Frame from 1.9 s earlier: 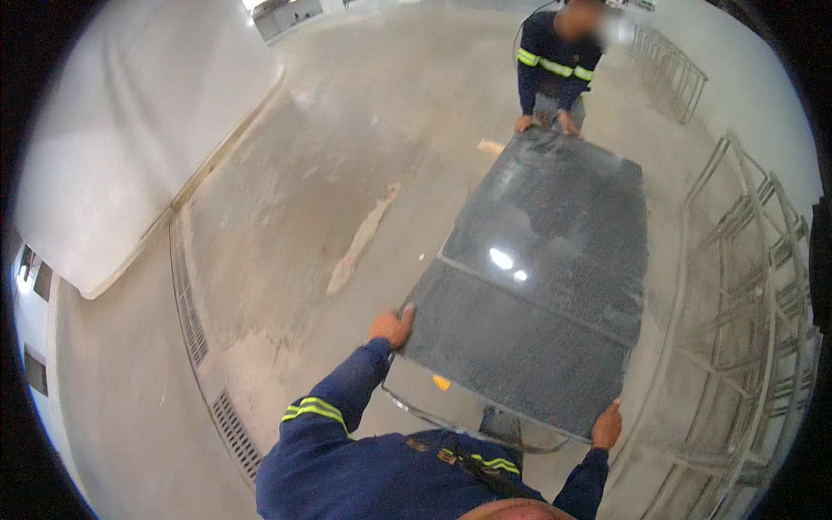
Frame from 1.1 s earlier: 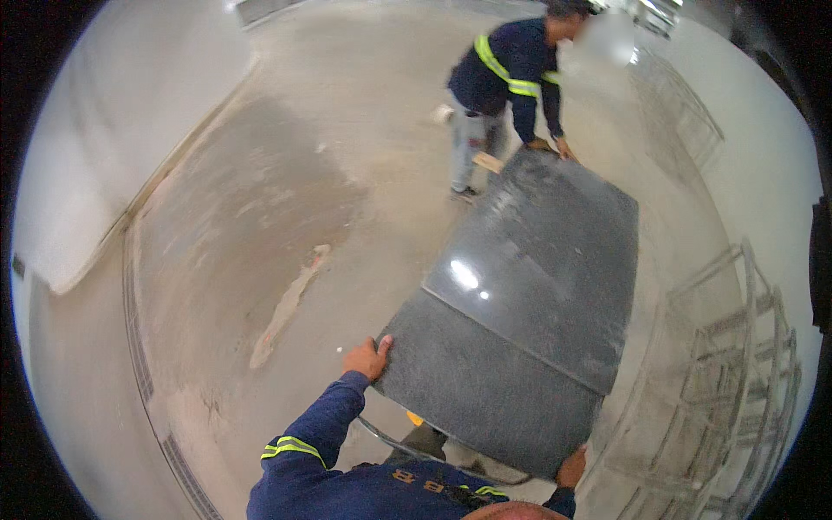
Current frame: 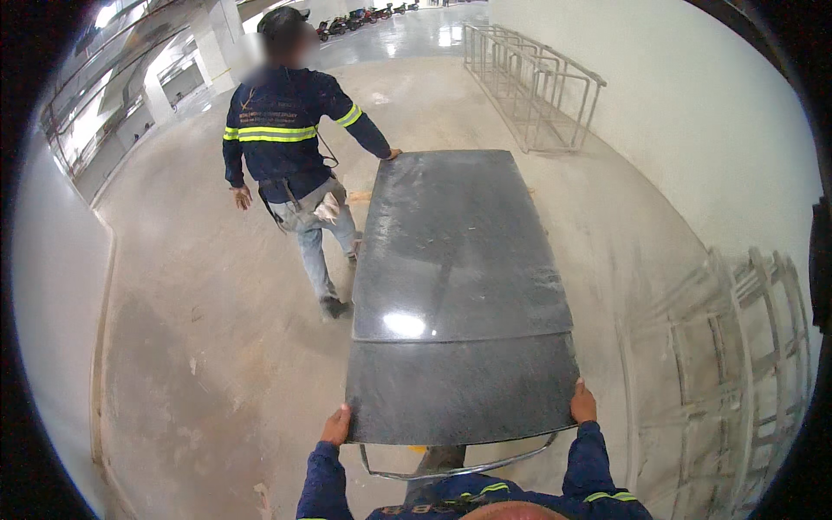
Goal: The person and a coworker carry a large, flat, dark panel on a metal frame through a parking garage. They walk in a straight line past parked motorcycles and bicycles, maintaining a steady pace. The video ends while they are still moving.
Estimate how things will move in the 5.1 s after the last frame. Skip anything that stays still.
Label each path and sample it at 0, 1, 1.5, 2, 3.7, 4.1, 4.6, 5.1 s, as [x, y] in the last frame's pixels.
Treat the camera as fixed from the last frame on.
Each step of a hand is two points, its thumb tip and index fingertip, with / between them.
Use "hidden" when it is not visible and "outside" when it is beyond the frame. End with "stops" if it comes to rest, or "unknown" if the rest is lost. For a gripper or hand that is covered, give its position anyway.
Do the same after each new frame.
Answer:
metal cart loaded with dark stone slabs: [458, 292] [486, 324] [454, 342] [438, 292] [434, 282] [450, 262] [454, 268] [441, 276]
left hand: [353, 407]/[351, 411] [367, 433]/[359, 443] [346, 448]/[335, 458] [333, 404]/[320, 421] [288, 385]/[308, 401] [303, 377]/[324, 398] [305, 387]/[317, 402] [322, 406]/[326, 398]
right hand: [582, 383]/[579, 391] [609, 392]/[606, 403] [585, 407]/[585, 417] [557, 382]/[558, 388] [547, 357]/[547, 367] [582, 375]/[564, 382] [569, 395]/[545, 390] [540, 434]/[523, 428]

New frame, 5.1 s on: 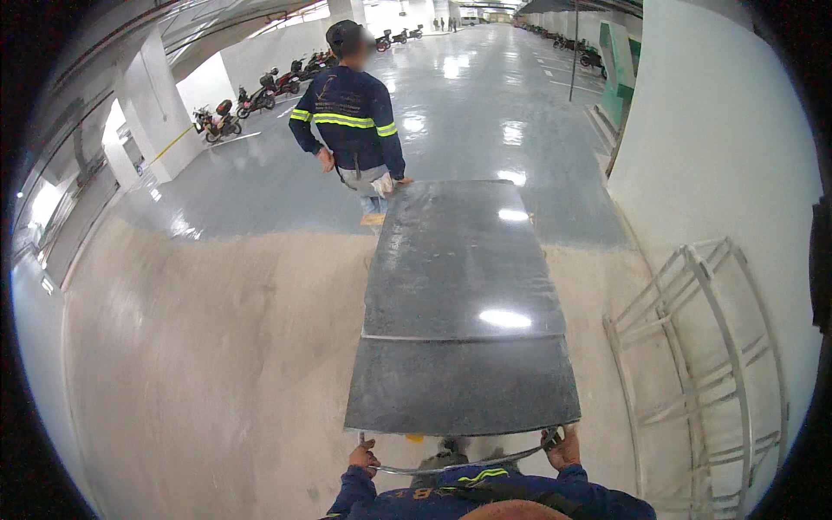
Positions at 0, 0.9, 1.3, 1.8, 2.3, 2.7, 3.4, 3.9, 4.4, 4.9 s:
metal cart loaded with dark stone slabs: [462, 309] [411, 319] [402, 315] [391, 313] [370, 313] [359, 310] [325, 319] [315, 320] stops
left hand: [372, 447]/[374, 438] [310, 425]/[314, 417] [296, 410]/[301, 403] [286, 387]/[290, 387] [284, 387]/[287, 385] [278, 378]/[282, 377] [257, 371]/[256, 373] [244, 363]/[243, 365] [242, 362]/[244, 364] [246, 367]/[251, 360]
right hand: [573, 424]/[556, 422] [467, 458]/[467, 464] [446, 454]/[443, 459] [425, 446]/[422, 446] [404, 437]/[399, 440] [390, 435]/[385, 436] [350, 435]/[348, 438] [333, 436]/[332, 437] [324, 437]/[324, 440] [313, 435]/[317, 434]

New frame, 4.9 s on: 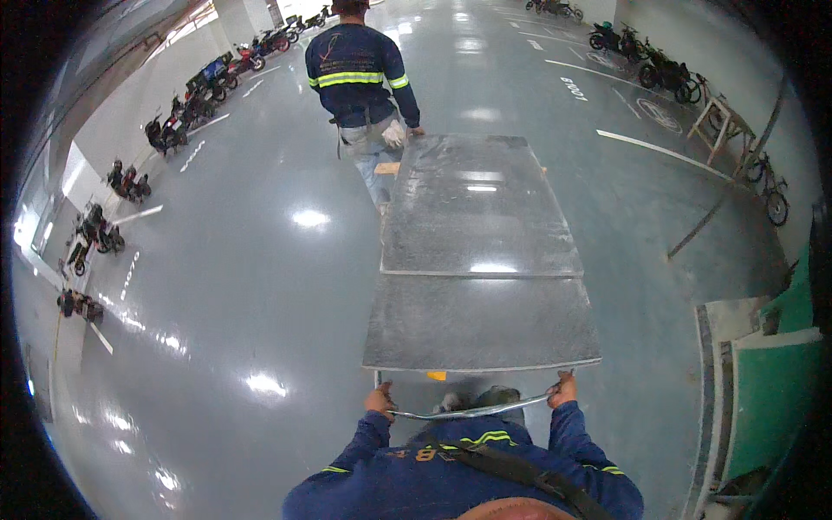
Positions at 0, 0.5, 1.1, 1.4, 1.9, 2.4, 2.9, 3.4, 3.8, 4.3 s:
metal cart loaded with dark stone slabs: [480, 251] [470, 258] [422, 247] [403, 206] [422, 134] [465, 101] [473, 79] [486, 69] [491, 65] [496, 57]
left hand: [391, 398]/[388, 386] [369, 389]/[362, 383] [329, 386]/[328, 368] [303, 326]/[307, 311] [324, 224]/[328, 219] [388, 164]/[389, 166] [404, 117]/[406, 115] [430, 87]/[428, 92] [437, 83]/[437, 86] [444, 71]/[443, 73]
right hand: [565, 372]/[559, 373] [540, 385]/[540, 387] [502, 388]/[504, 395] [469, 340]/[468, 347] [482, 232]/[480, 238] [523, 171]/[521, 176] [524, 125]/[521, 128] [532, 106]/[529, 109] [530, 102]/[528, 104] [523, 88]/[520, 90]

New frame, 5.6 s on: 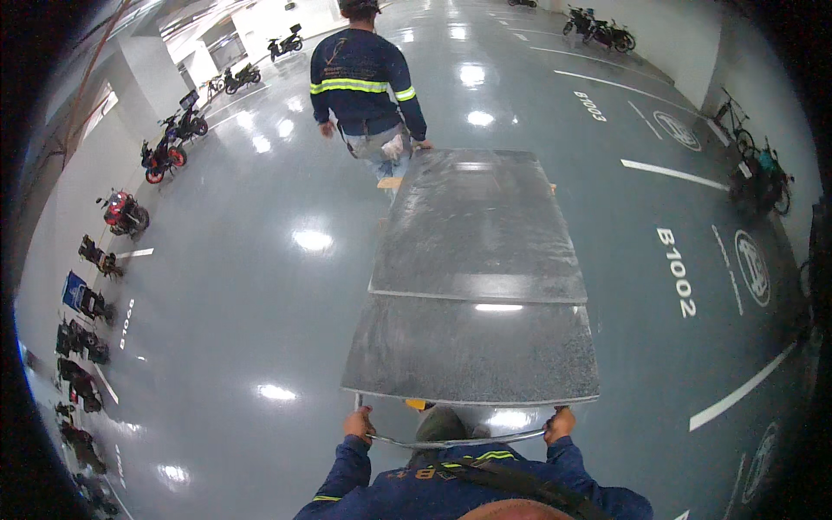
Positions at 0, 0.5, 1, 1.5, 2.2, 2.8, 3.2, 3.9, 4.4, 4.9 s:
metal cart loaded with dark stone slabs: [477, 276] [472, 200] [470, 142] [464, 103] [468, 79] [460, 61] [458, 53] [452, 41] [450, 36] [445, 34]
left hand: [372, 420]/[370, 413] [397, 327]/[394, 316] [407, 228]/[404, 222] [423, 166]/[420, 161] [424, 117]/[422, 118] [430, 88]/[428, 89] [426, 75]/[426, 77] [426, 60]/[426, 61] [428, 53]/[428, 54] [425, 46]/[426, 48]
right hand: [562, 406]/[556, 409] [562, 310]/[563, 308] [543, 221]/[545, 219] [531, 152]/[531, 156] [509, 117]/[510, 118] [498, 85]/[500, 87] [492, 68]/[491, 71] [482, 55]/[481, 56] [478, 47]/[478, 48] [474, 47]/[473, 48]

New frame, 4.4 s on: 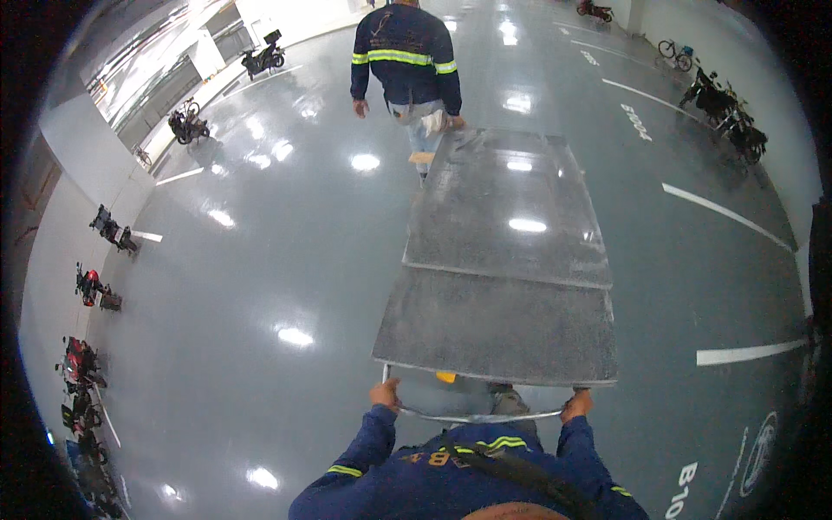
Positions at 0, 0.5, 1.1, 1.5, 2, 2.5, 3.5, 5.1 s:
metal cart loaded with dark stone slabs: [504, 257] [491, 178] [495, 122] [487, 108] [485, 78] [487, 61] [482, 39] [472, 15]
left hand: [391, 387]/[393, 382] [402, 287]/[405, 294] [424, 200]/[427, 200] [415, 158]/[417, 161] [428, 116]/[428, 118] [435, 86]/[438, 88] [447, 56]/[448, 58] [449, 24]/[450, 26]
right hand: [580, 383]/[574, 388] [569, 296]/[565, 302] [567, 201]/[563, 203] [544, 163]/[542, 164] [535, 121]/[534, 122] [523, 95]/[523, 96] [510, 65]/[512, 67] [496, 30]/[496, 30]

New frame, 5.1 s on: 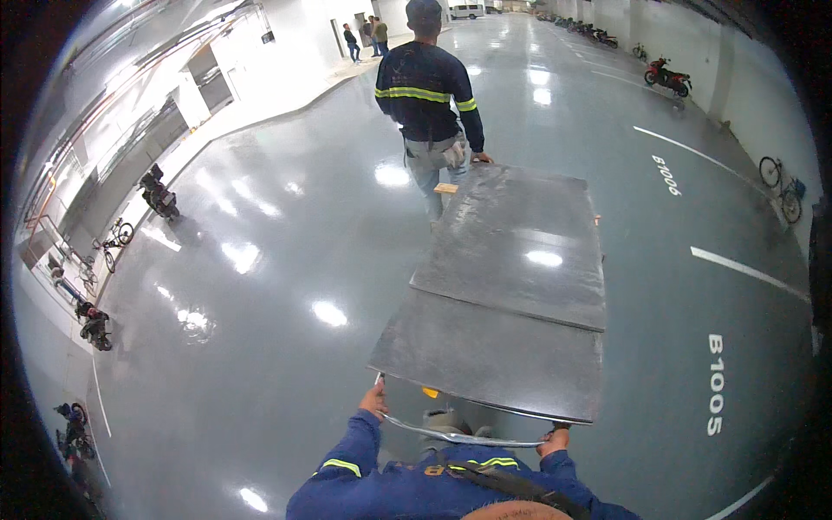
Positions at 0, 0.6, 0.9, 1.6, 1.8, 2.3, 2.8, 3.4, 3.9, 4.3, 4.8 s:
metal cart loaded with dark stone slabs: [504, 290] [510, 194] [517, 166] [518, 125] [513, 116] [522, 104] [524, 84] [524, 72] [524, 69] [526, 63] [534, 76]
left hand: [379, 382]/[383, 395] [415, 258]/[420, 271] [428, 213]/[434, 227] [457, 156]/[460, 165] [459, 146]/[463, 154] [475, 122]/[475, 129] [482, 102]/[486, 106] [490, 83]/[493, 88] [496, 79]/[497, 83] [497, 72]/[498, 75] [503, 80]/[505, 84]
right hand: [560, 425]/[557, 434] [587, 294]/[576, 302] [582, 250]/[572, 255] [578, 184]/[571, 187] [575, 169]/[568, 173] [567, 145]/[562, 148] [562, 113]/[557, 115] [559, 95]/[554, 97] [556, 93]/[553, 95] [556, 85]/[552, 87] [559, 92]/[556, 93]

